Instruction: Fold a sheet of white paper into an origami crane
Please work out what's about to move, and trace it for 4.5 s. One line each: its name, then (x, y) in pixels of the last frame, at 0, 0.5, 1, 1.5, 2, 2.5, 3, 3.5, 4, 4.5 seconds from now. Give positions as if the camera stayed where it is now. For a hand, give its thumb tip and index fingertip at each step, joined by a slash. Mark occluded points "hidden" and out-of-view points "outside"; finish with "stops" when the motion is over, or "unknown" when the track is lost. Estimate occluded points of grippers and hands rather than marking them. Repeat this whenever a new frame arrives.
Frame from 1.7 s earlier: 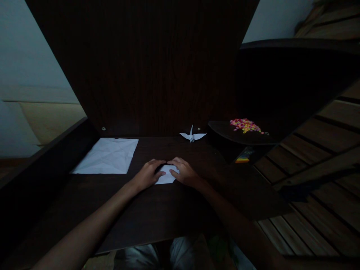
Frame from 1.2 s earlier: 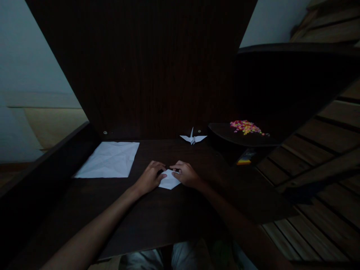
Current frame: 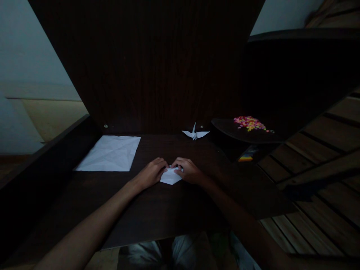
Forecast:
white diamond-folded paper: (171, 175) (171, 176) (170, 175) (171, 175) (169, 175) (169, 175) (168, 176) (168, 173) (169, 165) (168, 166)
right hand: (176, 171)/(171, 169) (176, 174)/(173, 177) (177, 177)/(173, 174) (176, 179)/(173, 172) (175, 178)/(173, 172) (173, 182)/(172, 171) (177, 184)/(170, 175) (174, 178)/(169, 176) (171, 172)/(167, 170) (172, 170)/(170, 168)

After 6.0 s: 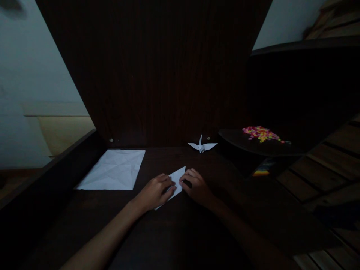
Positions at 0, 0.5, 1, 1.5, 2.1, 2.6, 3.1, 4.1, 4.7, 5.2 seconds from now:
left hand: (175, 188)/(177, 189) (175, 190)/(176, 192) (173, 190)/(176, 194) (173, 191)/(177, 193) (177, 195)/(180, 192) (177, 195)/(176, 184) (176, 194)/(180, 186) (180, 193)/(181, 181) stops
right hand: (181, 182)/(180, 184) (178, 188)/(176, 182) (178, 192)/(174, 183) (179, 193)/(175, 184) (180, 191)/(174, 183) (179, 189)/(175, 182) (180, 191)/(174, 183) (183, 190)/(177, 185) (189, 189)/(179, 186) (183, 184)/(181, 180)

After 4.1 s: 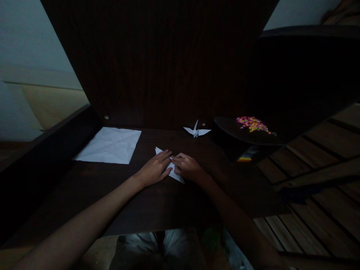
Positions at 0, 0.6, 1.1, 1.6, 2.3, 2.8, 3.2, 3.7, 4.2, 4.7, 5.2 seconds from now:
left hand: (172, 169)/(173, 160) (174, 170)/(174, 160) (174, 170)/(174, 160) (173, 170)/(175, 161) (168, 166)/(169, 151) (166, 164)/(168, 158) (167, 169)/(169, 160) (166, 165)/(168, 159) (165, 168)/(168, 158) (165, 163)/(168, 159) (171, 166)/(171, 163)

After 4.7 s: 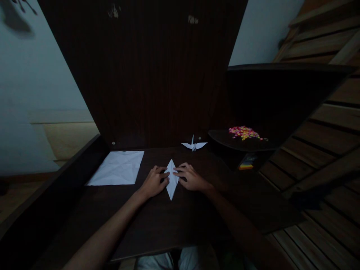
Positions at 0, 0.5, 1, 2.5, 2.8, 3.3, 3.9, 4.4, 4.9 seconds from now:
left hand: (169, 180)/(171, 175) (174, 181)/(174, 179) (173, 183)/(171, 183) (169, 182)/(169, 182) (164, 171)/(165, 174) (168, 168)/(170, 171) (172, 173)/(172, 171) (173, 175)/(174, 173) (175, 177)/(175, 173)
right hand: (179, 180)/(171, 175) (174, 180)/(172, 180) (179, 172)/(176, 172) (180, 175)/(175, 164) (180, 169)/(182, 163) (173, 173)/(172, 170) (179, 171)/(178, 176) (178, 176)/(174, 173) (174, 174)/(176, 175)

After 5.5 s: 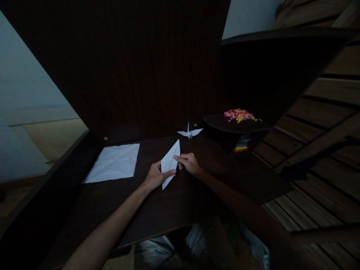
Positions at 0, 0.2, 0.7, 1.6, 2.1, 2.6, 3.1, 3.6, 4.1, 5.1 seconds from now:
white diamond-folded paper: (170, 164) (171, 164) (173, 166) (175, 167) (176, 169) (178, 170) (182, 168) (182, 168) (180, 175) (169, 169)
left hand: (177, 172)/(173, 166) (177, 174)/(174, 165) (179, 176)/(177, 170) (176, 168)/(176, 168) (175, 165)/(177, 169) (179, 172)/(179, 172) (181, 173)/(182, 176) (180, 175)/(182, 177) (178, 172)/(178, 180) (168, 163)/(168, 162)
right hand: (174, 156)/(180, 168) (176, 155)/(181, 167) (171, 162)/(175, 164) (171, 162)/(175, 164) (172, 160)/(177, 163) (173, 159)/(177, 161) (177, 154)/(179, 157) (176, 156)/(180, 158) (171, 164)/(177, 166) (170, 168)/(174, 171)

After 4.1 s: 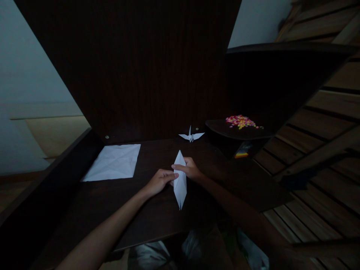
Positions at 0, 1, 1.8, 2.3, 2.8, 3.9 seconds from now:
white diamond-folded paper: (180, 178) (170, 171) (171, 173) (171, 172) (170, 171) (169, 174)
left hand: (179, 175)/(178, 183) (169, 165)/(168, 164) (169, 165)/(170, 163) (170, 164)/(169, 167) (168, 162)/(167, 164) (168, 162)/(166, 164)
right hand: (172, 167)/(178, 168) (171, 170)/(174, 174) (170, 170)/(170, 172) (171, 169)/(174, 174) (169, 168)/(172, 172) (168, 169)/(170, 174)

